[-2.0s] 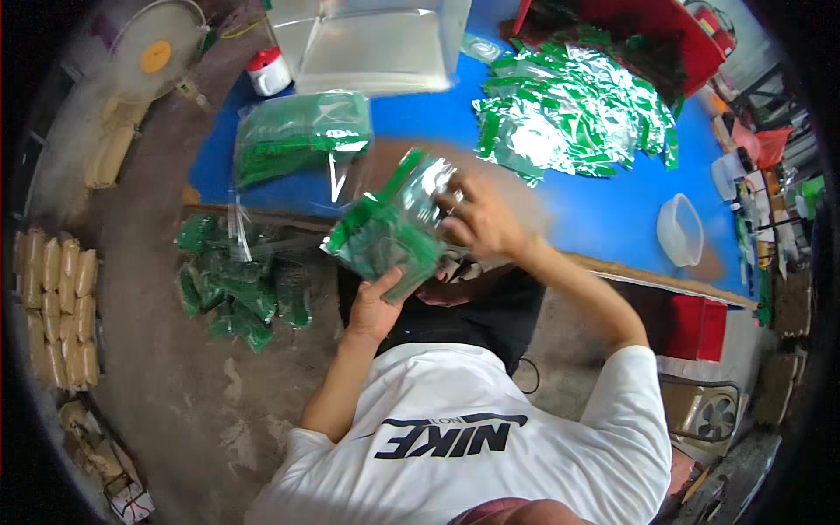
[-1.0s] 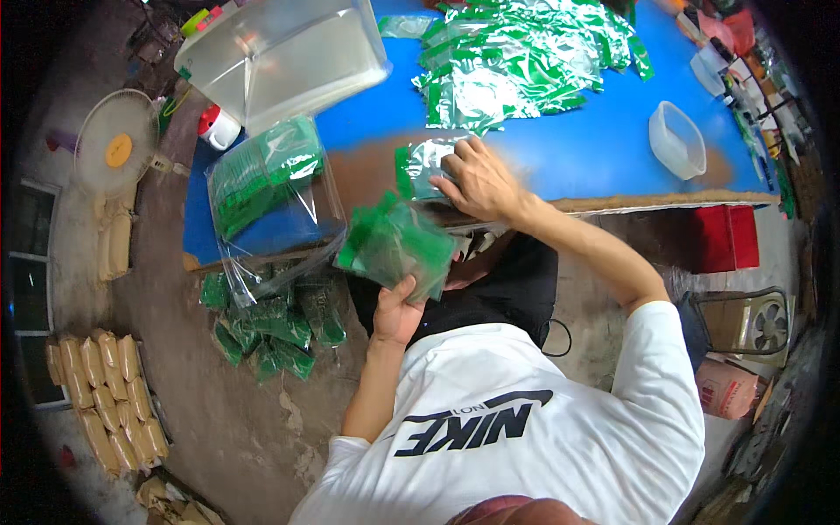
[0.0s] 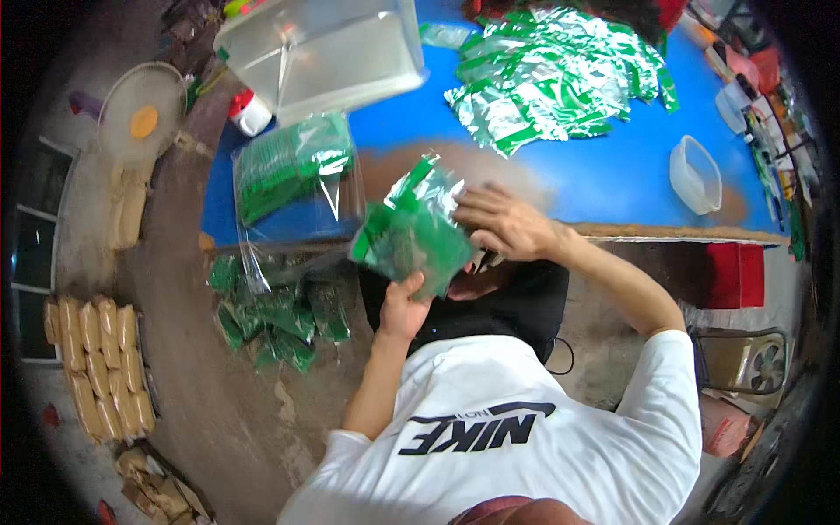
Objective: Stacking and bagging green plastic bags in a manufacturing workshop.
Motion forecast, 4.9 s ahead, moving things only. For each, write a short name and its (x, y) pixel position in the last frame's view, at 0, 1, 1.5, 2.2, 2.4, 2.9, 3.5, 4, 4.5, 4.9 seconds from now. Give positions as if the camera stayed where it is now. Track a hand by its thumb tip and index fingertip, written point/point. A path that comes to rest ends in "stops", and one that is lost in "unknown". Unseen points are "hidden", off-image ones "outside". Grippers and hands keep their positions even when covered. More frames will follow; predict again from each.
stack of green plastic pouches: (411, 248) (401, 265) (382, 255) (407, 276) (411, 251) (404, 264) (410, 247) (398, 254) (396, 252) (384, 279)
green and clear pouch: hidden (472, 168) (461, 207) hidden hidden hidden hidden hidden hidden hidden
green and clear pouch: hidden hidden hidden (466, 208) (443, 213) hidden hidden hidden hidden hidden
left hand: (418, 278)/(417, 252) (417, 305)/(411, 266) (382, 301)/(379, 261) (396, 301)/(414, 273) (415, 281)/(427, 256) (394, 306)/(389, 277) (415, 278)/(417, 256) (404, 289)/(403, 265) (404, 288)/(401, 261) (387, 314)/(383, 278)
right hand: (476, 239)/(458, 212) (471, 234)/(466, 230) (475, 221)/(470, 213) (477, 266)/(475, 229) (490, 215)/(482, 223) (503, 114)/(515, 92) (473, 236)/(451, 209) (464, 237)/(445, 212) (461, 258)/(446, 239) (463, 249)/(448, 219)

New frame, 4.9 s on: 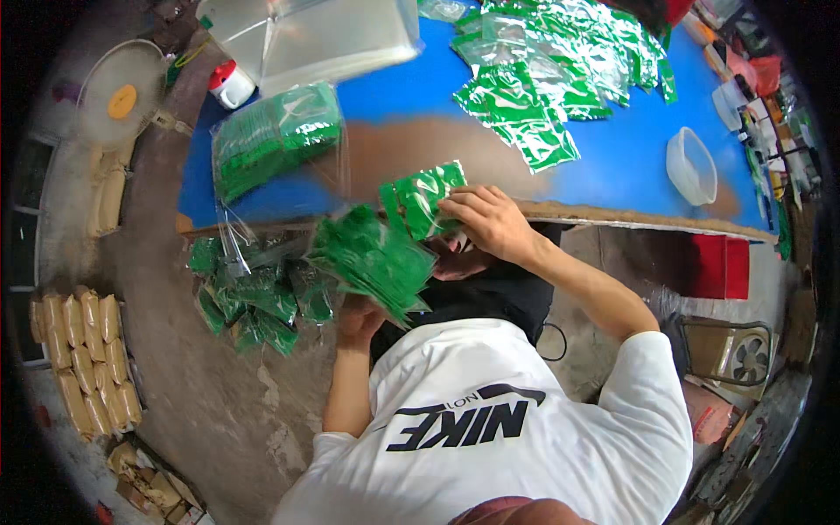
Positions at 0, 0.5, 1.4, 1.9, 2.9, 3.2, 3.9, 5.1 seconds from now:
stack of green plastic pouches: (371, 260) (389, 237) (385, 221) (389, 222) (404, 214) (397, 155) (453, 140) (466, 131)
green and clear pouch: (546, 144) (528, 149) (496, 137) (477, 131) hidden hidden hidden hidden
left hand: (375, 298)/(371, 259) (374, 281)/(389, 246) (384, 272)/(396, 224) (378, 269)/(388, 237) (384, 265)/(386, 229) (390, 221)/(396, 178) (453, 184)/(424, 113) (474, 188)/(435, 117)
right hand: (457, 230)/(443, 198) (449, 201)/(472, 140) (465, 157)/(471, 154) (434, 201)/(433, 221) (532, 76)/(554, 65) (481, 121)/(474, 115) (461, 184)/(485, 106) (469, 192)/(466, 148)

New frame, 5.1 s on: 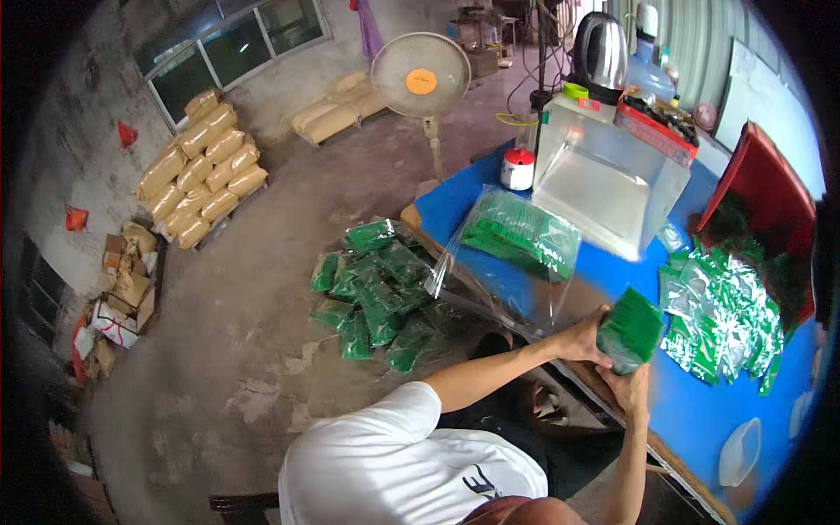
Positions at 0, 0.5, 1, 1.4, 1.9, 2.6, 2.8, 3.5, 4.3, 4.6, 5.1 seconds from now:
stack of green plastic pouches: (630, 329) (619, 358) (615, 369) (593, 370) (631, 350) (651, 334) (613, 329) (576, 306) hidden hidden hidden
clear bag filled with green pouches: (518, 238) (518, 238) (518, 238) (518, 238) (518, 238) (532, 250) (531, 258) (554, 273) (538, 286) (557, 296) (562, 295)
left hand: (608, 369)/(619, 307) (601, 385)/(619, 350) (570, 338)/(611, 334) (579, 347)/(590, 328) (513, 300)/(514, 261) (534, 294)/(539, 288) (554, 303)/(554, 297) (568, 294)/(573, 289) (512, 229)/(527, 235) (535, 230)/(553, 239) (541, 294)/(548, 264)
right hand: (600, 370)/(621, 341) (620, 375)/(595, 367) (611, 386)/(654, 371) (580, 399)/(632, 368) (610, 377)/(669, 352) (658, 363)/(659, 340) (626, 351)/(615, 338) (583, 301)/(579, 295) (582, 274)/(593, 288) (599, 291)/(602, 296) (584, 320)/(615, 303)

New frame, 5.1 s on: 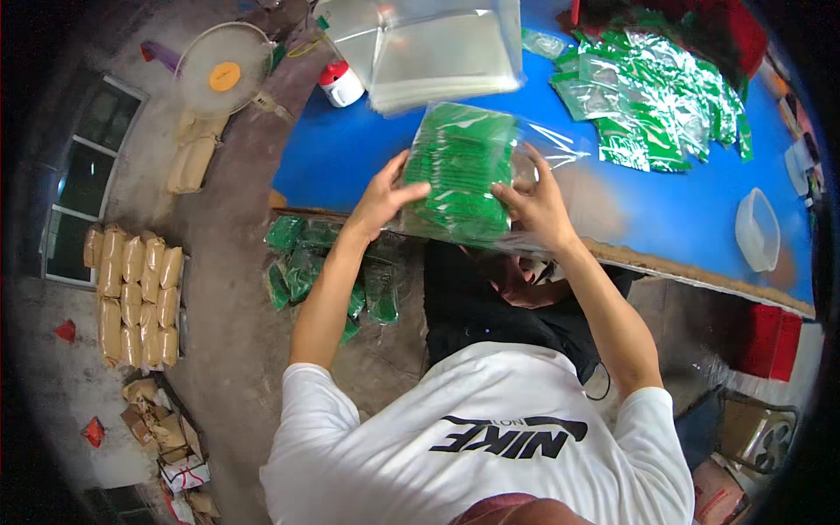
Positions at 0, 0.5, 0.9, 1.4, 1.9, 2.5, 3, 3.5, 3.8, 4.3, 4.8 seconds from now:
clear bag filled with green pouches: (459, 173) (463, 174) (481, 166) (484, 165) (480, 169) (500, 164) (491, 159) (486, 159) (491, 158) (478, 153) (476, 160)
left hand: (430, 190)/(424, 153) (421, 207)/(411, 163) (441, 196)/(436, 165) (439, 142)/(428, 128) (462, 180)/(439, 125) (489, 158)/(496, 127) (485, 244)/(421, 177) (462, 266)/(445, 233) (458, 264)/(436, 236) (436, 259)/(418, 236) (426, 277)/(421, 272)
right hand: (495, 187)/(523, 148) (497, 187)/(525, 146) (514, 170)/(547, 139) (520, 170)/(534, 150) (504, 171)/(506, 173) (480, 242)/(484, 228) (488, 235)/(510, 192) (500, 214)/(535, 172) (475, 223)/(508, 178) (431, 247)/(437, 199) (446, 274)/(436, 242)

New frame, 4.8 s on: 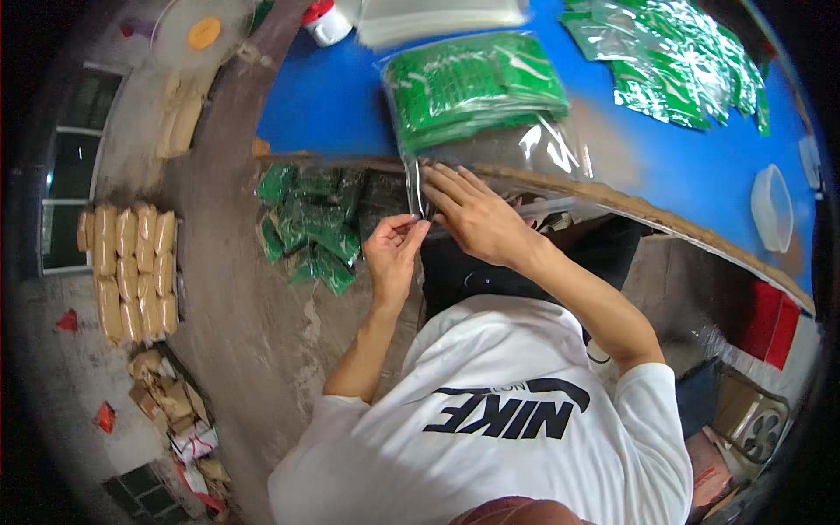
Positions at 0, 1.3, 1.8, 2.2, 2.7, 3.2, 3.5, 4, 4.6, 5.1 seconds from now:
clear bag filled with green pouches: (475, 94) (485, 93) (484, 92) (506, 85) (487, 90) (466, 24) (483, 66) (491, 64) (487, 128) (478, 143)
left hand: (422, 224)/(415, 218) (440, 77)/(406, 57) (528, 122)/(522, 69) (463, 115)/(470, 79) (412, 183)/(424, 175) outside (314, 26)/(326, 23) (345, 22)/(355, 27) (394, 113)/(390, 133) (410, 125)/(361, 117)
right hand: (443, 220)/(431, 185) (441, 241)/(444, 229) (693, 352)/(694, 360) (628, 178)/(628, 161) (604, 167)/(597, 153) outside (627, 2)/(619, 6) outside/(596, 10) (570, 131)/(576, 155) (522, 105)/(579, 84)

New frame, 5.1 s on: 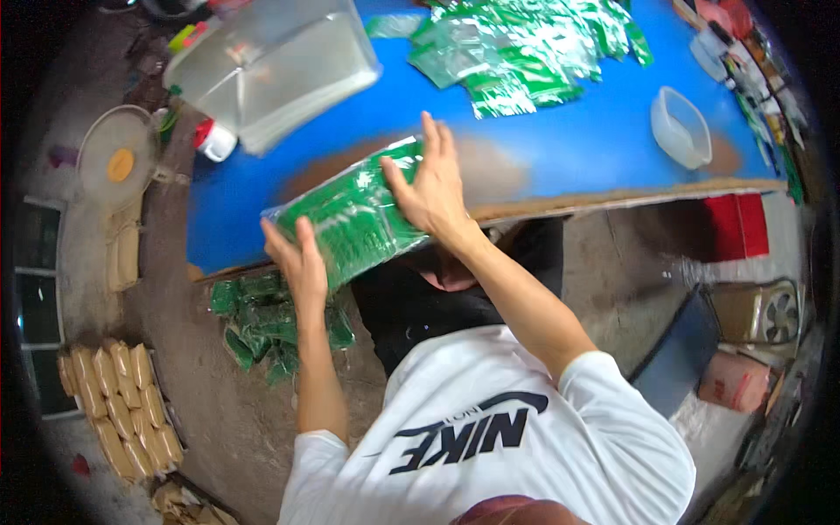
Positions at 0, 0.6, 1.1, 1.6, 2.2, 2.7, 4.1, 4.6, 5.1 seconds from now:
clear bag filled with green pouches: (354, 217) (338, 323) (267, 339) (249, 295) stops
small stack of green plastic pouches: hidden hidden hidden hidden (353, 248) (348, 252) (340, 269) (356, 273) (353, 254)
left hand: (301, 217)/(263, 221) (302, 339)/(327, 312) (277, 376)/(280, 355) (365, 272)/(382, 273) (362, 258)/(366, 245) (369, 267)/(366, 250) (358, 289)/(346, 263) (367, 295)/(359, 271) (360, 282)/(353, 256)
right hand: (386, 162)/(433, 117) (425, 70)/(448, 36) (469, 96)/(469, 62) (421, 185)/(419, 129) (410, 240)/(390, 213) (401, 252)/(374, 230) (395, 233)/(388, 198) (396, 228)/(394, 200) (404, 200)/(415, 177)

